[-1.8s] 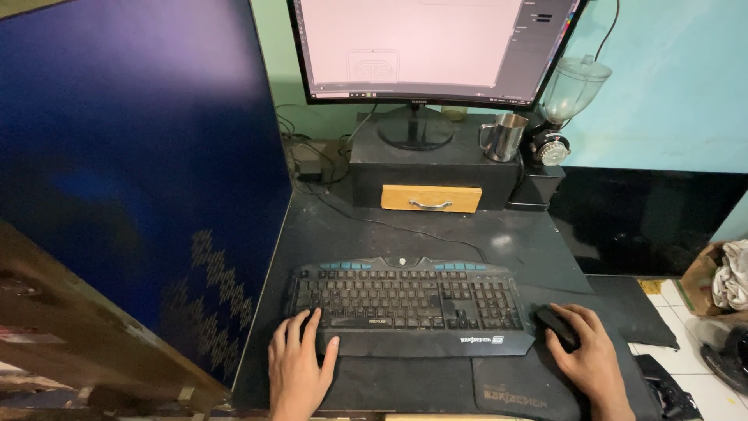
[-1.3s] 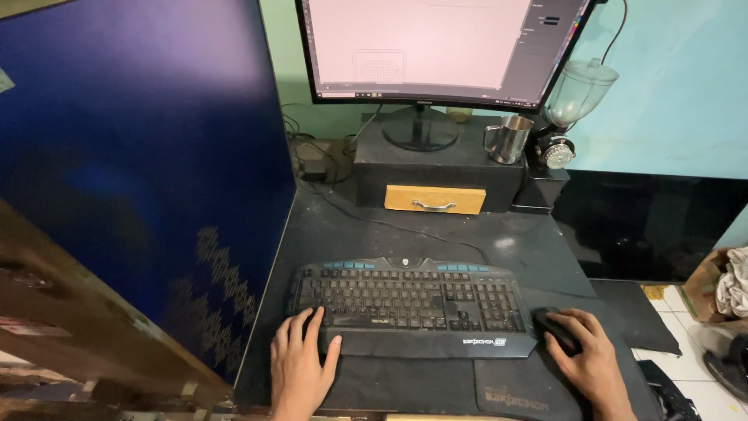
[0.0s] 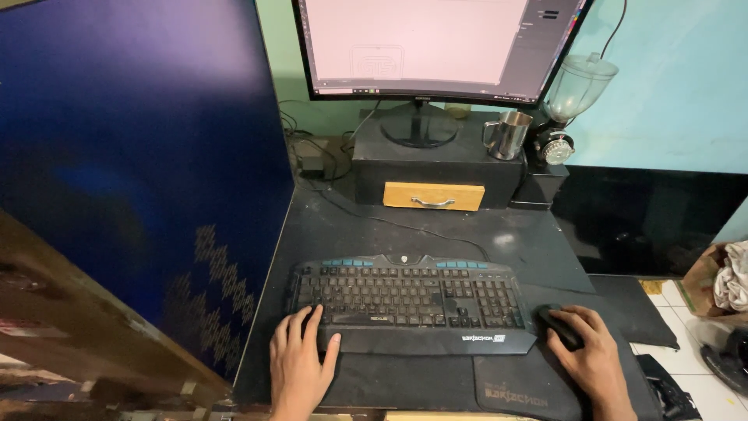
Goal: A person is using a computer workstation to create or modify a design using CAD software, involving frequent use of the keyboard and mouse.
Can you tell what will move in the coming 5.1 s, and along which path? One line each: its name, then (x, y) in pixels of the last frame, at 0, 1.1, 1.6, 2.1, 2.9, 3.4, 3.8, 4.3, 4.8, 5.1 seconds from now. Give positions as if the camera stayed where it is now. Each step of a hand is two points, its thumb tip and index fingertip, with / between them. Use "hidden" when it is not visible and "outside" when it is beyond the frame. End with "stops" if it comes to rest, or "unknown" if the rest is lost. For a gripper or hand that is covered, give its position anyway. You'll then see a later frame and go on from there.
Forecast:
left hand: (336, 336)/(319, 309) (336, 335)/(318, 308) (336, 335)/(318, 309) (335, 335)/(319, 309) (336, 335)/(320, 308) (336, 335)/(320, 308) (336, 335)/(320, 308) (336, 335)/(320, 309) (352, 344)/(366, 310) (429, 345)/(441, 312)

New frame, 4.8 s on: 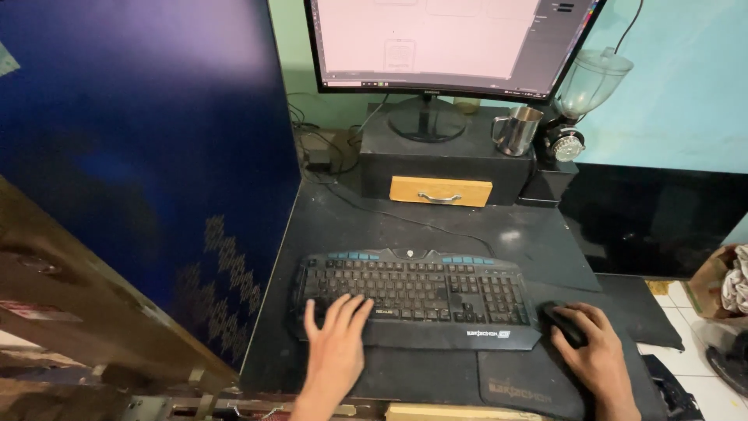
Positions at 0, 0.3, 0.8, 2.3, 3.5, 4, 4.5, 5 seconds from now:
left hand: (355, 336)/(370, 303) (432, 338)/(445, 307) (456, 328)/(459, 297) (341, 329)/(320, 301) (340, 330)/(319, 301) (340, 331)/(324, 302) stops

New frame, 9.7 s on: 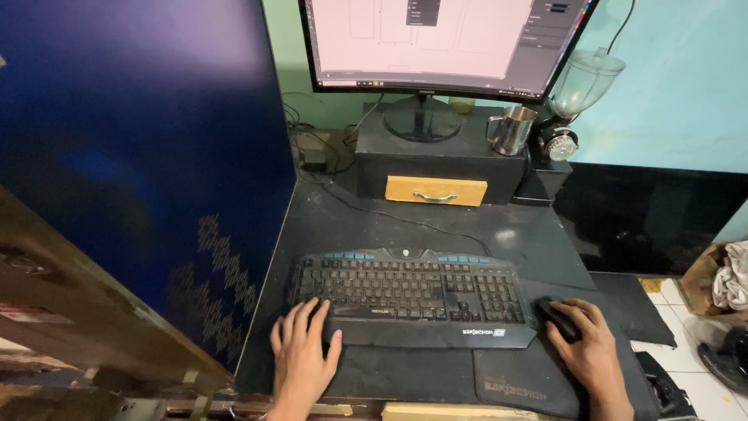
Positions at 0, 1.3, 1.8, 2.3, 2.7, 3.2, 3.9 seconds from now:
left hand: (338, 331)/(328, 303) (448, 337)/(453, 304) (346, 326)/(322, 296) stops

